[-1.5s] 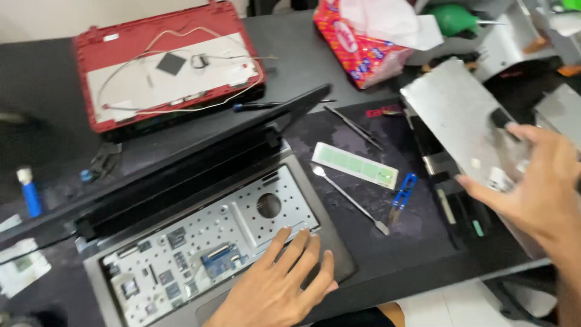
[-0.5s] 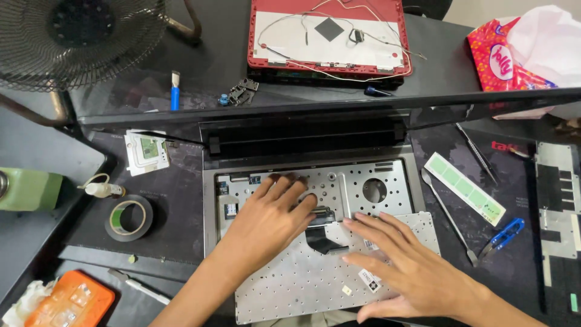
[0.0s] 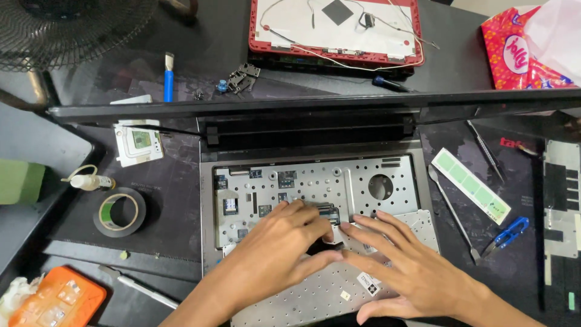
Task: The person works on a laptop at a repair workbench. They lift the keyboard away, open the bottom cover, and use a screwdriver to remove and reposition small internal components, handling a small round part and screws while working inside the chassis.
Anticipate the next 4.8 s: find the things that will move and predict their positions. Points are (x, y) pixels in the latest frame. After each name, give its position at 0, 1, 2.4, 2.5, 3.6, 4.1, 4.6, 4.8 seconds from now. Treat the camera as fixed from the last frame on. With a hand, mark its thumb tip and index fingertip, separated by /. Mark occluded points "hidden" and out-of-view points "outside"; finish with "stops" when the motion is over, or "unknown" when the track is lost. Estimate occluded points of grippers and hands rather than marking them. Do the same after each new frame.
laptop keyboard with silver backing: (334, 271) (325, 280) (323, 271) stops
left hand: (336, 256)/(320, 238) (315, 234)/(315, 238) (279, 234)/(298, 223) (279, 233)/(298, 222) (295, 257)/(308, 214) (294, 256)/(307, 210) (305, 255)/(307, 218) (307, 257)/(308, 216)
right hand: (359, 323)/(340, 252) (349, 249)/(336, 234) (335, 230)/(333, 218) (335, 230)/(333, 219) (344, 249)/(329, 218) (347, 253)/(330, 214) (336, 249)/(325, 213) (335, 249)/(325, 209)

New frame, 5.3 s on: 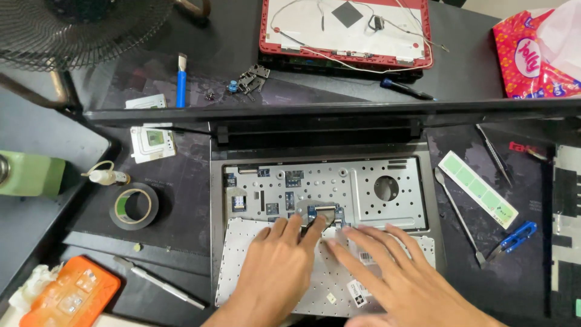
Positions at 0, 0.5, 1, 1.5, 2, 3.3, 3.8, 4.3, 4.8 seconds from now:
laptop keyboard with silver backing: (325, 271) (322, 265) (325, 222) (332, 208) (321, 205) (326, 203) (327, 204) (326, 211) (322, 207)
left hand: (299, 257)/(311, 213) (252, 304)/(253, 248) (240, 219)/(240, 186) (273, 198)/(246, 164) (258, 200)/(237, 165) (242, 215)/(228, 190) (335, 228)/(331, 181) (367, 223)/(378, 180) (355, 230)/(361, 186)
right hand: (344, 322)/(342, 242) (404, 305)/(386, 267) (391, 212)/(391, 181) (368, 210)/(373, 162) (361, 206)/(365, 163) (267, 230)/(248, 181) (369, 235)/(379, 183) (376, 230)/(394, 181) (376, 227)/(388, 177)

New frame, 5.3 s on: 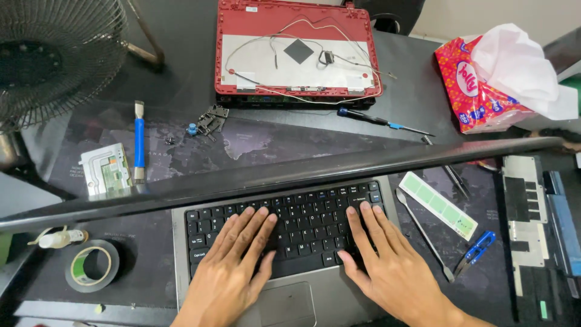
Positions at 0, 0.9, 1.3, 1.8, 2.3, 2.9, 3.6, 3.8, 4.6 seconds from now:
dark gray Acer laptop: (289, 236) (289, 236) (290, 238) (284, 201) (279, 199) (297, 257) (308, 254) (319, 234) (302, 180)
left hand: (271, 255)/(269, 216) (231, 295)/(225, 266) (229, 306)/(223, 277) (226, 310)/(222, 280) (229, 311)/(218, 277) outside outside (221, 324)/(199, 301) (196, 214)/(46, 179)
right hand: (344, 254)/(354, 210) (473, 229)/(496, 207) (482, 137)/(467, 126) (449, 41)/(449, 48) (436, 125)/(447, 124) outside/(384, 313) (417, 319)/(427, 282) (449, 264)/(467, 242) (424, 184)/(446, 138)

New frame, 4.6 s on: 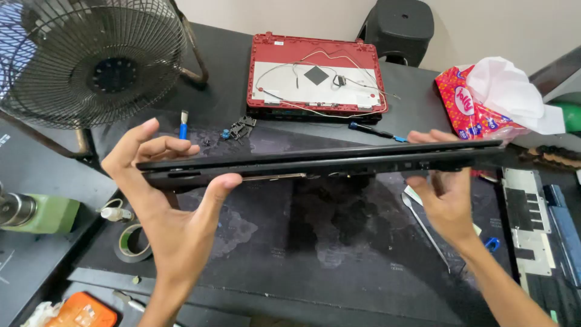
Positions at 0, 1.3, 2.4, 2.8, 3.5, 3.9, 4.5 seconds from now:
dark gray Acer laptop: (318, 165) (306, 213) (298, 229) (297, 223) (343, 223) (370, 221) (341, 224)
black and blue screwdriver: (386, 134) (386, 134) (386, 134) (386, 134) (403, 146) (442, 143) (489, 177)
left hand: (240, 174)/(154, 135) (208, 195)/(192, 190) (196, 205)/(176, 216) (265, 194)/(243, 200) (418, 182)/(408, 175) (415, 179)/(409, 173) (417, 177)/(415, 174)
right hand: (417, 172)/(434, 136) (410, 188)/(408, 171) (395, 211)/(404, 193) (455, 220)/(456, 197) (407, 157)/(405, 140) (440, 158)/(444, 141) (498, 173)/(493, 163)

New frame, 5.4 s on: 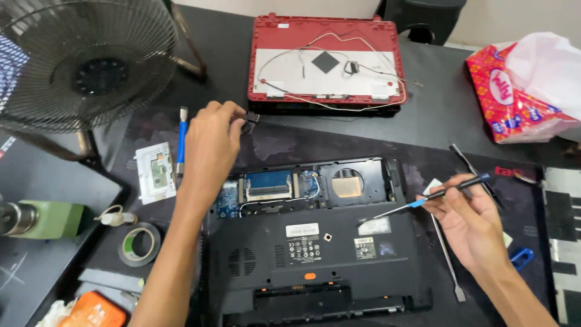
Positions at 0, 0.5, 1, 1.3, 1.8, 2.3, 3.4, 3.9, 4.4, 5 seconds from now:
dark gray Acer laptop: (313, 243) (313, 243) (313, 243) (313, 243) (313, 243) (313, 243) (314, 269) (318, 259) stops
black and blue screwdriver: (428, 197) (435, 194) (461, 207) (439, 234) (429, 217) (473, 171) (466, 205) (445, 209) (435, 209) (440, 200)
small black clump of screws: hidden hidden (354, 221) (358, 231) (341, 211) hidden (219, 150) stops
small round blue part: (226, 134) (226, 134) (226, 134) (226, 134) (226, 134) (226, 134) (226, 134) (226, 134) (226, 134) (220, 120)
left hand: (244, 124)/(243, 117) (215, 136)/(212, 133) (346, 221)/(360, 215) (349, 227)/(367, 227) (331, 206)/(344, 203) (228, 152)/(226, 144) (324, 224)/(318, 196) (232, 134)/(227, 123) (214, 129)/(218, 112) (220, 126)/(218, 112)
right hand: (454, 194)/(450, 185) (468, 185)/(466, 178) (454, 203)/(434, 197) (392, 238)/(393, 226) (389, 223)/(383, 202) (437, 174)/(427, 163) (442, 200)/(437, 191) (424, 207)/(424, 191) (419, 209)/(418, 191) (425, 202)/(424, 188)

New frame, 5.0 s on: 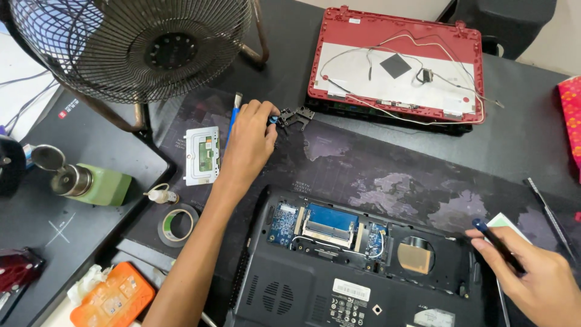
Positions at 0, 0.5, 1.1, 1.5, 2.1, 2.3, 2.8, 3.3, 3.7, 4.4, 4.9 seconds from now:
dark gray Acer laptop: (359, 277) (359, 277) (359, 277) (359, 277) (359, 277) (359, 277) (359, 277) (359, 277) (358, 287) (356, 292) (362, 251)
black and blue screwdriver: (508, 254) (463, 222) (312, 111) (372, 136) (445, 216) (437, 240) (340, 150) (301, 144) (403, 230) (403, 210) (400, 153)
small round blue part: (272, 120) (268, 114) (262, 106) (294, 130) (346, 214) (345, 217) (256, 133) (232, 120) (290, 161) (335, 241) (352, 258)
left hand: (272, 127)/(274, 113) (273, 128)/(280, 118) (258, 108)/(267, 94) (280, 128)/(303, 116) (334, 222)/(348, 199) (331, 226)/(348, 204) (260, 145)/(261, 132) (234, 128)/(232, 113) (284, 170)/(294, 151) (325, 259)/(347, 233) (342, 275)/(365, 254)
right hand: (480, 246)/(479, 230) (419, 215)/(430, 202) (293, 118)/(293, 115) (331, 140)/(332, 134) (389, 212)/(388, 196) (372, 223)/(377, 201) (314, 160)/(315, 150) (284, 156)/(283, 147) (368, 242)/(379, 213) (365, 231)/(385, 215) (373, 173)/(391, 165)

